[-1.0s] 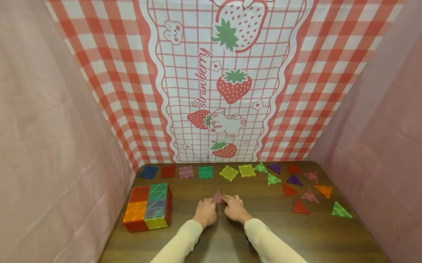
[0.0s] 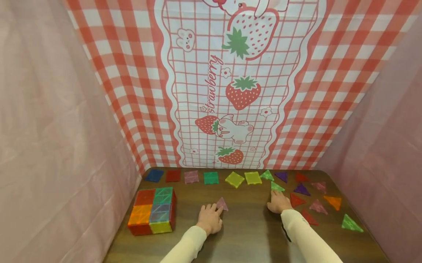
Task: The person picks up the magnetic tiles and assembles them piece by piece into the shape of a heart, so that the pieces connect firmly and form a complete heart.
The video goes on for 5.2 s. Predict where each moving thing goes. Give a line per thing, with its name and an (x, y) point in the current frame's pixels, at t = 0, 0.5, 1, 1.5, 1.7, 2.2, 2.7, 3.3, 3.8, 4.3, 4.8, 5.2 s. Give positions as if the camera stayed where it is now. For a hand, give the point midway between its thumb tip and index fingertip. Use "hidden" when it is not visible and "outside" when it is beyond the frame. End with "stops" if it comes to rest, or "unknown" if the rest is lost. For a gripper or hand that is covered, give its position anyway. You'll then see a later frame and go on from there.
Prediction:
green triangle tile: (276, 188) (256, 197) (233, 201) (229, 200) stops
red triangle tile: (296, 200) (296, 200) (296, 200) (296, 200) (296, 200) (296, 200) (294, 198) (280, 199) (255, 201) (236, 205) stops
left hand: (226, 212) (226, 212) (226, 213) (226, 213) (227, 212) (226, 212) (227, 213) (227, 212) (228, 211) (227, 211) (221, 203) (222, 203)
right hand: (272, 195) (256, 207) (235, 212) (233, 212) (235, 211) (269, 198) (298, 203) (283, 205) (259, 207) (242, 207) (242, 204) (243, 202)

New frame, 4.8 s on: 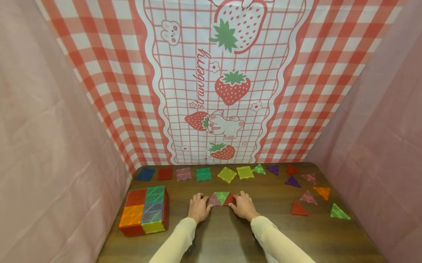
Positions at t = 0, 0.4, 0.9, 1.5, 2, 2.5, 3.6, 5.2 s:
pink triangle tile: (214, 200) (215, 200) (214, 191) (214, 188) stops
green triangle tile: (222, 197) (223, 195) (222, 189) (222, 186) stops
red triangle tile: (229, 200) (231, 199) (229, 191) (229, 188) stops
red triangle tile: (299, 210) (299, 210) (299, 210) (299, 210) (299, 210) (299, 210) (249, 207) (216, 207)
left hand: (214, 200) (215, 199) (215, 189) (216, 188) (215, 188) (215, 187) (218, 198) (220, 214)
right hand: (234, 200) (236, 198) (233, 187) (234, 184) (234, 184) (258, 189) (254, 204) (303, 203)

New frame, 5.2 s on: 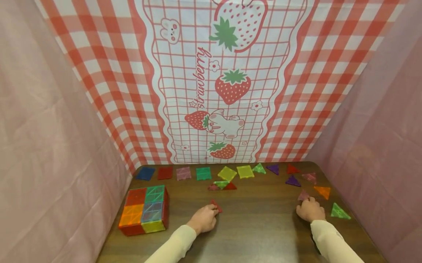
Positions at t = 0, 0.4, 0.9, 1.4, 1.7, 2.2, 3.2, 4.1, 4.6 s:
pink triangle tile: (304, 197) (263, 199) (238, 200) (221, 204) stops
green triangle tile: (259, 169) (259, 169) (259, 169) (259, 169) (259, 169) (259, 169) (268, 181) (236, 204) (230, 205)
right hand: (303, 203) (269, 205) (242, 206) (228, 209) (228, 209) (263, 183) (273, 190) (243, 212) (236, 212)

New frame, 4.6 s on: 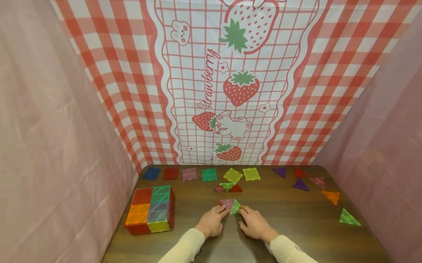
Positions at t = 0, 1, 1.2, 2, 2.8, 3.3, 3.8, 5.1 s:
red triangle tile: (221, 207) (221, 209) (222, 209) (219, 198) stops
green triangle tile: (236, 207) (237, 210) (237, 210) (235, 198) stops
green triangle tile: (347, 218) (347, 218) (347, 218) (347, 218) (347, 218) (347, 218) (341, 216) (230, 214)
left hand: (228, 215) (223, 208) (223, 208) (220, 196) (222, 195) (222, 195) (222, 196) (236, 221)
right hand: (242, 215) (240, 207) (241, 207) (238, 195) (259, 196) (315, 208) (347, 222) (239, 221)

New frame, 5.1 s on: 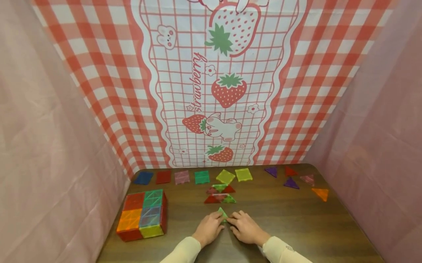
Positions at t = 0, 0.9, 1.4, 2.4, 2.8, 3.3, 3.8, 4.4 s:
purple triangle tile: (291, 183) (291, 181) (289, 183) (257, 205) (241, 215) (227, 215) stops
left hand: (228, 222) (217, 222) (216, 222) (217, 223) (219, 222) (223, 223) (228, 220) (227, 219)
right hand: (232, 222) (285, 190) (288, 190) (262, 214) (247, 222) (235, 226) stops

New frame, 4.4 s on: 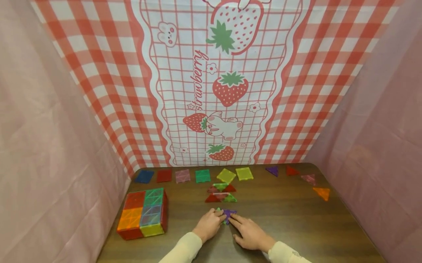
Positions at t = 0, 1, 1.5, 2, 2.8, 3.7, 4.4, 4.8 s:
orange triangle tile: (323, 193) (323, 193) (319, 192) (315, 192) (244, 218) (234, 219) stops
left hand: (228, 219) (230, 222) (229, 223) (229, 223) (230, 223) (227, 219) (227, 217) (225, 211)
right hand: (234, 225) (263, 205) unknown

